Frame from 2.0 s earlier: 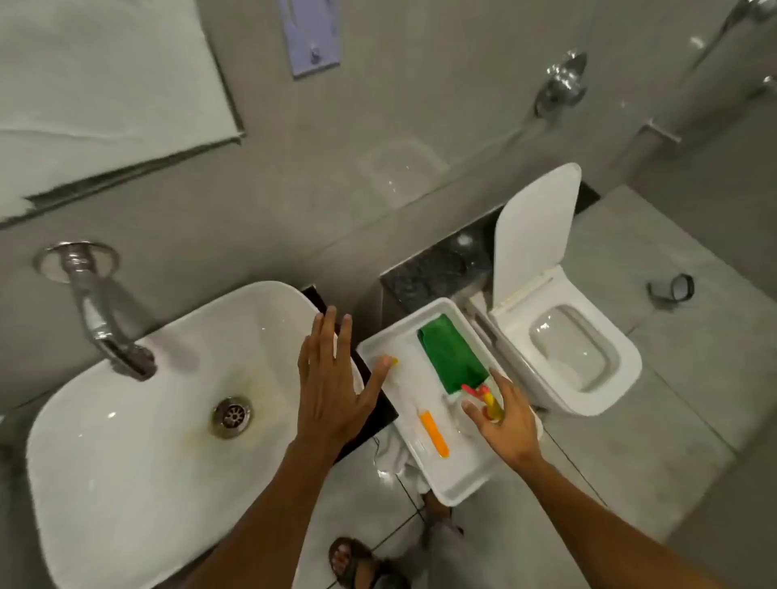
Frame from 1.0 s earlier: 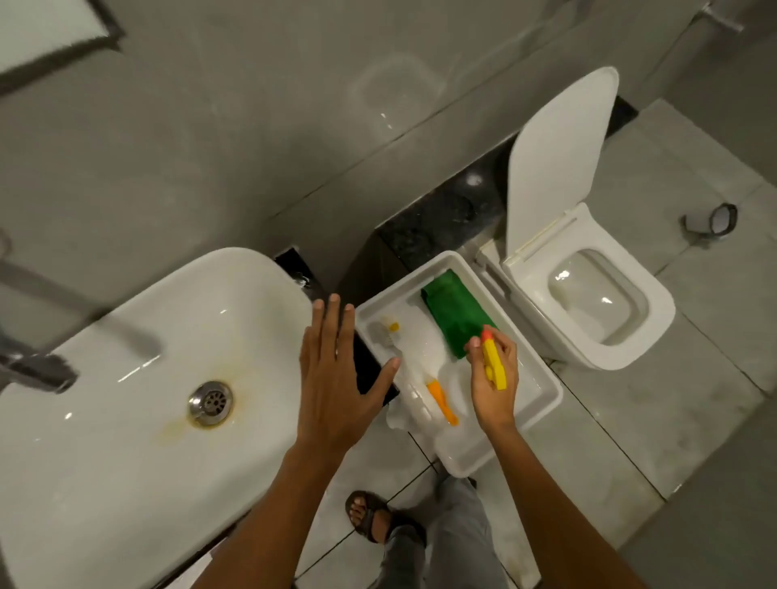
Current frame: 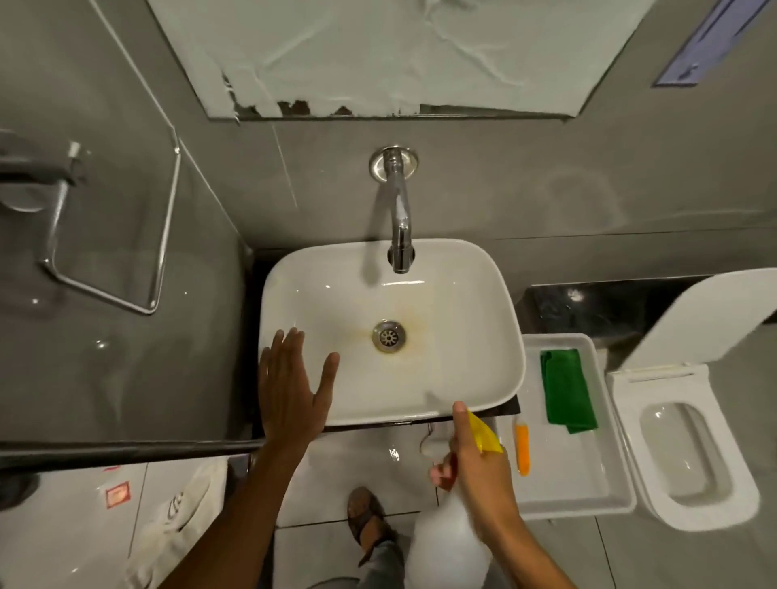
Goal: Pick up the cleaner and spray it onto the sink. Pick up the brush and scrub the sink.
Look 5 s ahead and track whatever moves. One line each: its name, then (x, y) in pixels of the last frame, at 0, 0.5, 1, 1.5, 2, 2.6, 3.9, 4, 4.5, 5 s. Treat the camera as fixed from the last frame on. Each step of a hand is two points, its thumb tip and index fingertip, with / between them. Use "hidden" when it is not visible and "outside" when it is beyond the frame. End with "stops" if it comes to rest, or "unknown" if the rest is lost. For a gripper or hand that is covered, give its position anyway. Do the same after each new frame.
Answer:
white spray bottle with yellow and red trigger: (452, 525) (477, 518) (429, 539) (492, 518) (595, 489) (587, 448) (593, 466) stops
white scrub brush with orange handle: (520, 427) (520, 427) (520, 427) (520, 427) (520, 427) (520, 427) (530, 414) (538, 422) (586, 390) (385, 413)
left hand: (332, 355)/(302, 333) (331, 356)/(305, 338) (327, 355)/(302, 338) (371, 365)/(340, 336) (548, 376)/(516, 333) (574, 387)/(541, 339) (572, 385)/(539, 349) (576, 388)/(543, 347) (450, 358)/(421, 323) (333, 358)/(309, 324)
right hand: (464, 405)/(443, 436) (502, 398)/(486, 438) (425, 418)/(407, 439) (505, 413)/(488, 436) (631, 419)/(617, 417) (601, 428)/(602, 420) (540, 425)/(540, 428) (544, 433)/(544, 437) (597, 413)/(581, 420) (396, 429)/(392, 431)

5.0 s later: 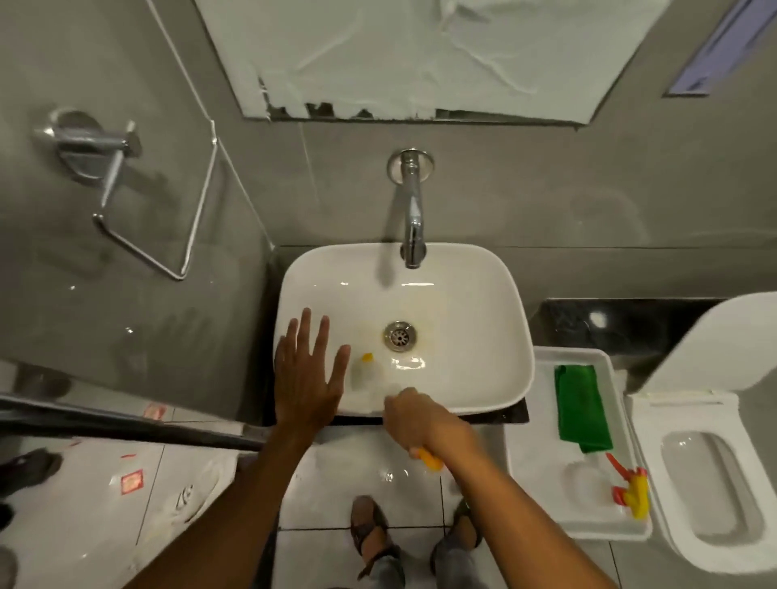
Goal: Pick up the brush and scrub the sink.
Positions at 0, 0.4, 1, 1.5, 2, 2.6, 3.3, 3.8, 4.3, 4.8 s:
white scrub brush with orange handle: (391, 407) (421, 411) (444, 416) (470, 332) (342, 378) (472, 415) (460, 330) (380, 416) (412, 366) (424, 361)
left hand: (344, 348)/(323, 316) (342, 345)/(322, 320) (342, 345)/(321, 325) (344, 345)/(324, 329) (324, 340)/(317, 328) (321, 343)/(309, 324) (318, 343)/(312, 325) (321, 343)/(312, 328) (366, 285)/(354, 299) (434, 247)/(405, 269)
right hand: (400, 421)/(397, 424) (423, 423)/(424, 422) (447, 423)/(448, 424) (467, 339)/(475, 339) (351, 387)/(349, 396) (475, 411)/(479, 423) (462, 338)/(468, 345) (379, 412)/(389, 429) (410, 376)/(418, 393) (424, 379)/(430, 393)

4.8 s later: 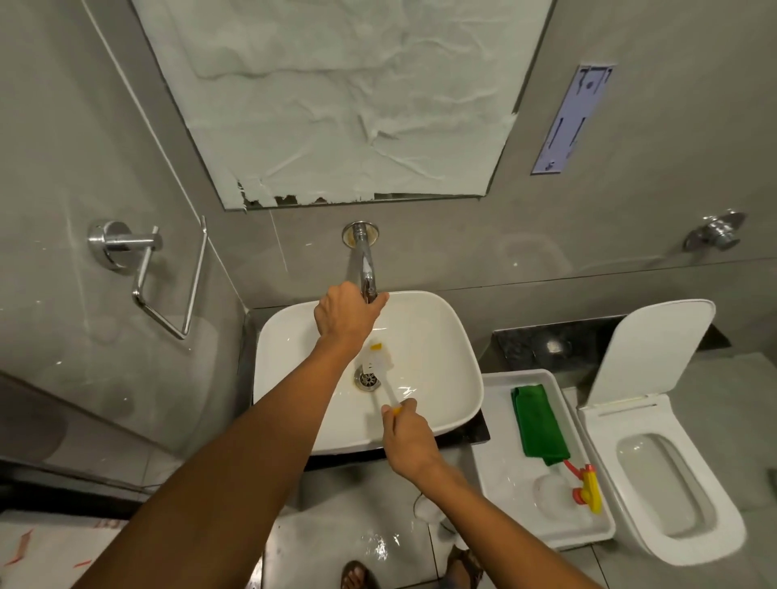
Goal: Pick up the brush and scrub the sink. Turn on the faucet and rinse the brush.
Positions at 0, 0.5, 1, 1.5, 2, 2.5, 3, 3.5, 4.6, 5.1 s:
white scrub brush with orange handle: (388, 391) (387, 393) (388, 402) (393, 402) (398, 402) (396, 411) (399, 398) (399, 395) (539, 401) (503, 434)
left hand: (384, 294)/(362, 314) (375, 303)/(364, 319) (373, 295)/(363, 310) (376, 298)/(361, 316) (378, 298)/(370, 303) (379, 299)/(369, 310) (374, 297)/(374, 298) (380, 296)/(362, 306) (492, 353)/(463, 339) (509, 369)/(476, 341)

